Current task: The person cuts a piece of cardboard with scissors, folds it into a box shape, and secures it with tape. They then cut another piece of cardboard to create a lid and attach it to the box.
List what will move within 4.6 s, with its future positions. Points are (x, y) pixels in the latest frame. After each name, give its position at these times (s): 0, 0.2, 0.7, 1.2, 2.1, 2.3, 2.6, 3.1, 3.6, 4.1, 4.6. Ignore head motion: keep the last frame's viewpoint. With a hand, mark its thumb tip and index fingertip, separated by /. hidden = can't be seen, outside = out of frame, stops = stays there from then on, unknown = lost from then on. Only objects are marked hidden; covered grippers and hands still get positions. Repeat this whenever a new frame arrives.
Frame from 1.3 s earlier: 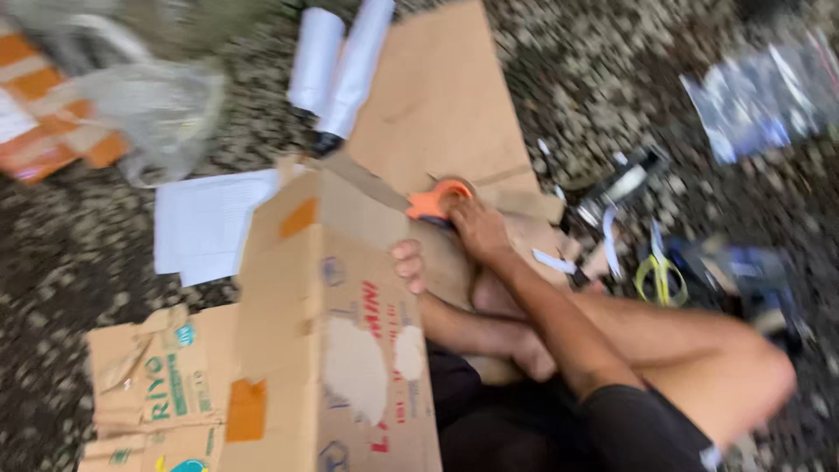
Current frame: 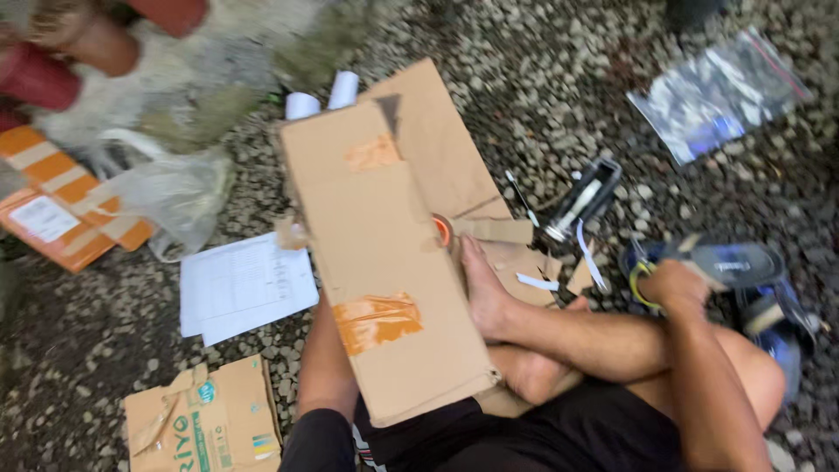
cardboard box with orange tape: (387, 269) (417, 234) (452, 282) (475, 330) (491, 270) (479, 279) (446, 278) (373, 263) (409, 279) (433, 296) (454, 383)
yellow-handled scissors: (642, 275) (692, 269) (665, 257) (529, 315) (588, 316) (563, 312) (546, 236) (633, 246) (624, 258) (599, 257) (586, 290)
small folded cardboard piece: hidden (327, 195) (385, 256) (465, 305) (487, 253) (472, 261) (399, 232) (289, 239) (320, 256) (351, 268) (413, 327)
left hand: (330, 185)/(363, 152) (315, 184)/(349, 155) (362, 255)/(374, 193) (440, 316)/(424, 231) (451, 307)/(396, 177) (440, 303)/(403, 183) (373, 232)/(415, 198) (283, 256)/(309, 201) (292, 258)/(322, 215) (331, 261)/(372, 231) (380, 301)/(442, 264)
right hand: (626, 267)/(660, 269) (674, 269)/(712, 265) (631, 262)/(631, 244) (488, 323)/(514, 267) (526, 298)/(558, 207) (508, 296)/(544, 227) (522, 241)/(539, 219) (615, 223)/(619, 225) (602, 229)/(611, 238) (585, 246)/(631, 233) (479, 322)/(475, 255)

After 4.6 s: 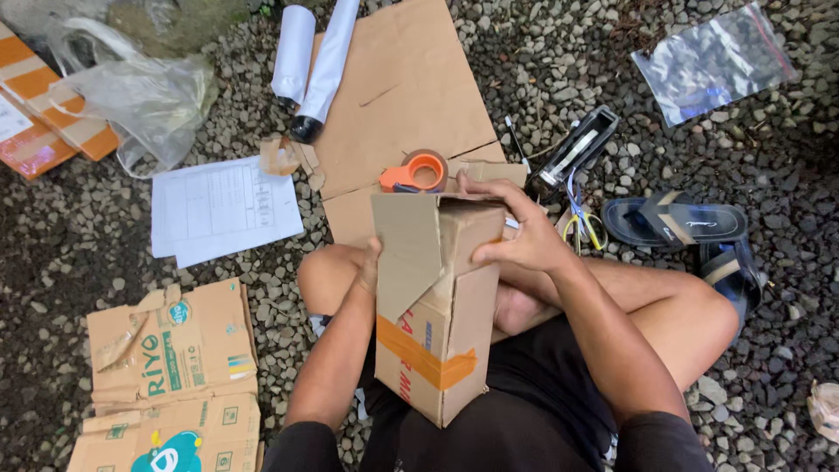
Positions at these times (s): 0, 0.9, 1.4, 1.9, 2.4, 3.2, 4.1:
cardboard box with orange tape: (439, 308) (434, 240) (478, 204) (460, 209) (467, 210) (498, 204) (361, 120)
small folded cardboard piece: (409, 243) (481, 48) stops
left hand: (373, 224)/(435, 198) (380, 210)/(372, 164) (425, 234)/(407, 179) (421, 252)/(422, 198) (421, 274)/(405, 199) (436, 256)/(423, 192) (338, 170)/(367, 142)
right hand: (469, 252)/(473, 185) (455, 278)/(479, 191) (506, 241)/(498, 198) (497, 263)/(500, 197) (502, 279)/(525, 202) (568, 242)/(522, 209) (562, 202)/(599, 213)

